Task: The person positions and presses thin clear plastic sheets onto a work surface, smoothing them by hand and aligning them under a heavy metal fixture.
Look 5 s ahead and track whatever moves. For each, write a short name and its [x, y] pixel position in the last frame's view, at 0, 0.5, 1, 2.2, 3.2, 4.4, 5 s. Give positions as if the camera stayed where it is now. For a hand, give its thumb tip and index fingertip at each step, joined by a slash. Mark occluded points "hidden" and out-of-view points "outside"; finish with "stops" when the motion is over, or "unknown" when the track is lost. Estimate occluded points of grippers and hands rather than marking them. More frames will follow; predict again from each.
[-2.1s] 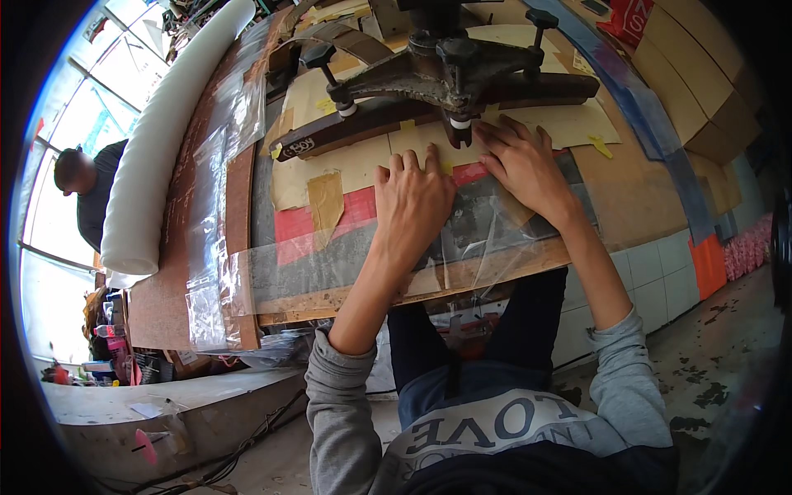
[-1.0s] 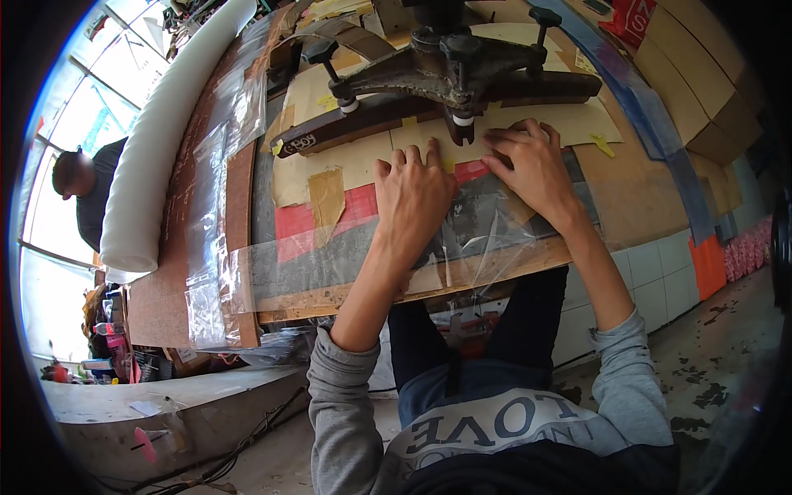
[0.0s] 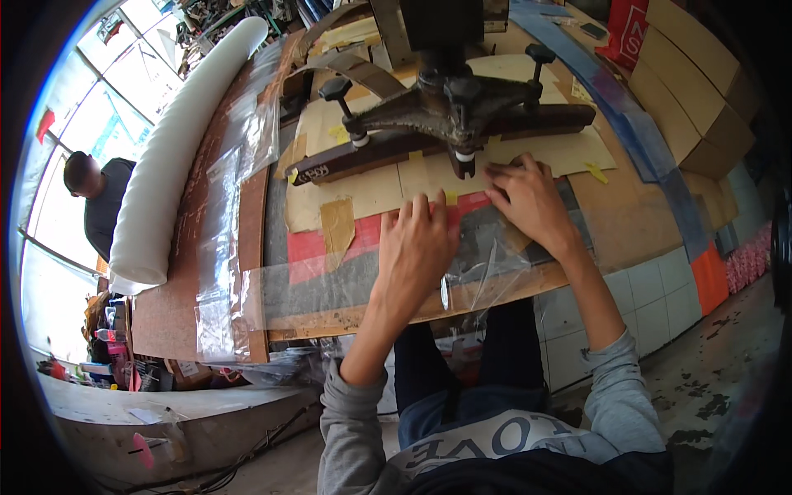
clear plastic sheet: [448, 275] [454, 278] [454, 281] hidden [417, 276] stops
left hand: [448, 227]/[441, 193] [451, 249]/[436, 213] unknown
right hand: [491, 191]/[490, 172] [491, 242]/[491, 209] [496, 240]/[493, 215] unknown

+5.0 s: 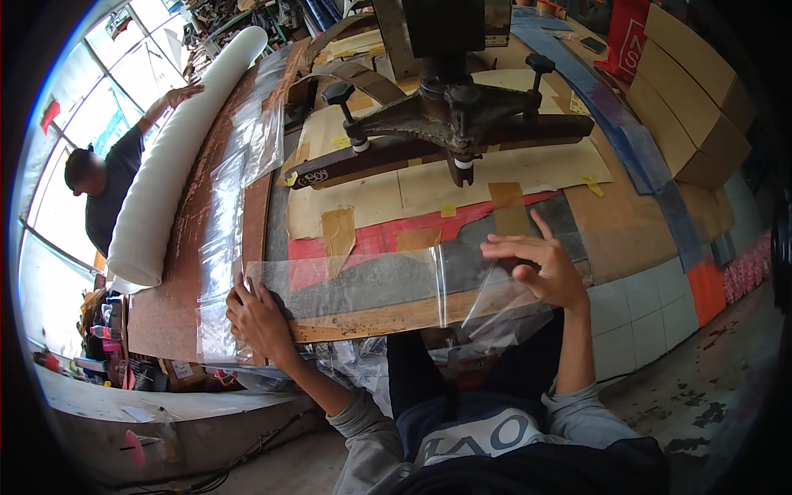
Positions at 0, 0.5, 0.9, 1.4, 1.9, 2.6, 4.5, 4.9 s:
clear plastic sheet: [415, 287] [415, 300] [416, 299] [415, 297] [459, 264] [476, 274] [487, 291] [493, 259]
left hand: [256, 285]/[238, 278] [259, 285]/[238, 274] [258, 286]/[238, 272] [250, 273]/[225, 260] [466, 267]/[460, 251] [503, 257]/[471, 280] [485, 269]/[466, 225] [491, 273]/[476, 215]
right hand: [510, 276]/[493, 256] [528, 218]/[519, 209] [495, 237]/[496, 201] [492, 247]/[484, 222] [497, 265]/[495, 235] [491, 280]/[505, 256] [514, 275]/[488, 223] [553, 265]/[519, 204]

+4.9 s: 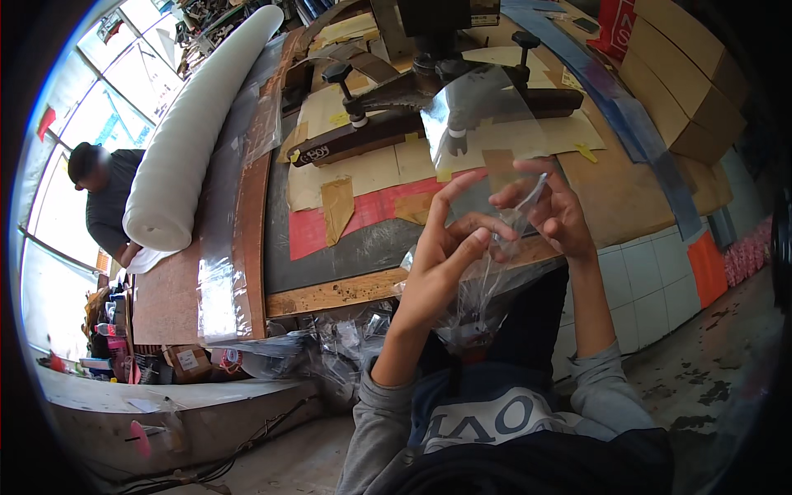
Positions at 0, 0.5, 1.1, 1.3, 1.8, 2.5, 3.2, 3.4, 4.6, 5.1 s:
clear plastic sheet: [489, 217] [471, 262] [464, 242] [463, 238] [453, 232] [453, 225] [454, 228] [451, 230] [458, 231] [461, 234]
left hand: [488, 229]/[471, 175] [436, 228]/[436, 202] [452, 199]/[446, 192] [447, 190]/[442, 193] [454, 188]/[447, 180] [443, 175]/[436, 180] [448, 184]/[441, 184] [448, 185]/[441, 185] [447, 191]/[442, 188] [446, 201]/[440, 183]
right hand: [548, 219]/[512, 165] [517, 208]/[502, 184] [501, 188]/[495, 177] [500, 182]/[497, 171] [488, 166]/[490, 158] [489, 161]/[488, 162] [488, 164]/[486, 165] [487, 166]/[484, 166] [490, 167]/[487, 169] [491, 172]/[495, 165]

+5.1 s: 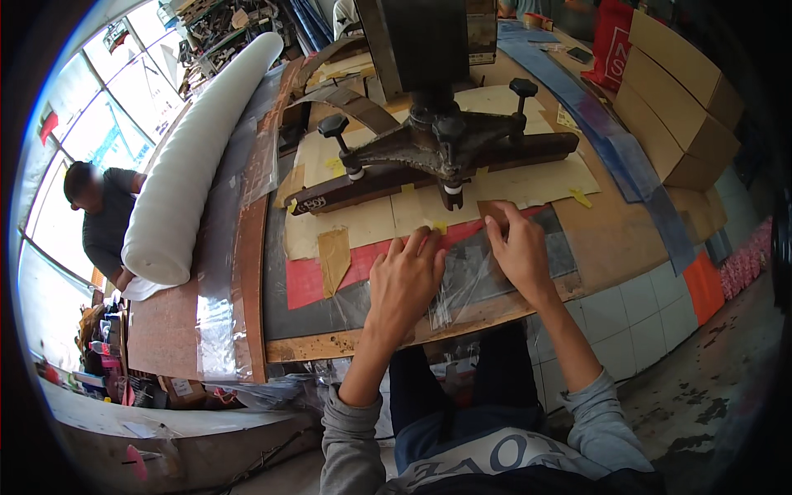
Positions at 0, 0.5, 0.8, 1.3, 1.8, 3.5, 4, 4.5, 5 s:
left hand: [441, 253]/[435, 235] [448, 266]/[448, 238] [453, 287]/[444, 255] [446, 286]/[444, 255] [446, 286]/[444, 256] [445, 287]/[443, 256] [446, 288]/[444, 256] [450, 289]/[435, 255] [471, 300]/[445, 248]
right hand: [486, 222]/[490, 214] [470, 278]/[483, 248] [476, 277]/[487, 251] [479, 274]/[486, 250] [482, 274]/[487, 250] unknown

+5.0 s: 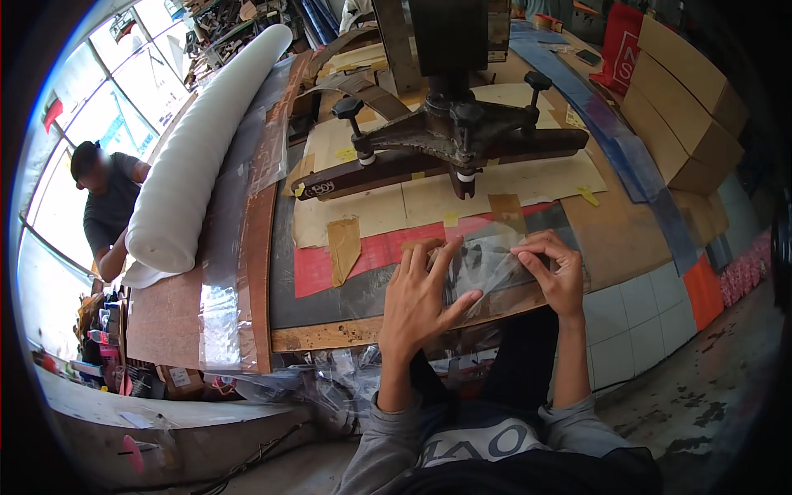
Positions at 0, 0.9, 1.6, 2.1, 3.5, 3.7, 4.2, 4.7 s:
clear plastic sheet: [480, 275] [487, 273] [486, 275] [481, 272] [468, 272] [468, 272] [466, 275] [462, 278]
left hand: [480, 291]/[456, 238] [483, 327]/[475, 307] [483, 326]/[477, 306] [473, 288]/[465, 269] [454, 263]/[449, 244] [454, 262]/[448, 244] [454, 263]/[448, 243] [448, 254]/[446, 234]
right hand: [520, 255]/[515, 250] [490, 202]/[490, 182] [500, 212]/[492, 204] [475, 229]/[483, 190] [471, 206]/[471, 198] [475, 204]/[476, 198] [464, 254]/[483, 206] [459, 245]/[481, 201]

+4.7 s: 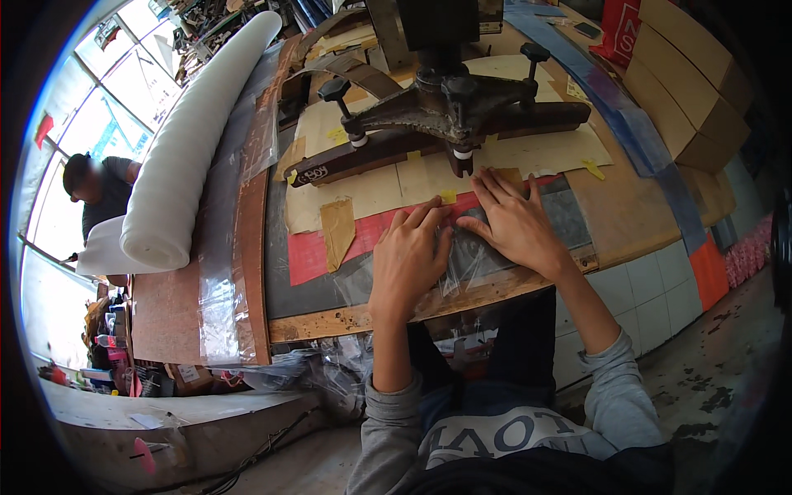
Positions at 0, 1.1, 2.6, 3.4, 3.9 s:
left hand: [448, 233]/[445, 211] [448, 218]/[444, 203] [440, 216]/[438, 201] [440, 218]/[440, 201] [455, 241]/[444, 214]
right hand: [459, 223]/[481, 176] [464, 213]/[478, 170] [458, 214]/[478, 169] [477, 227]/[489, 199] unknown

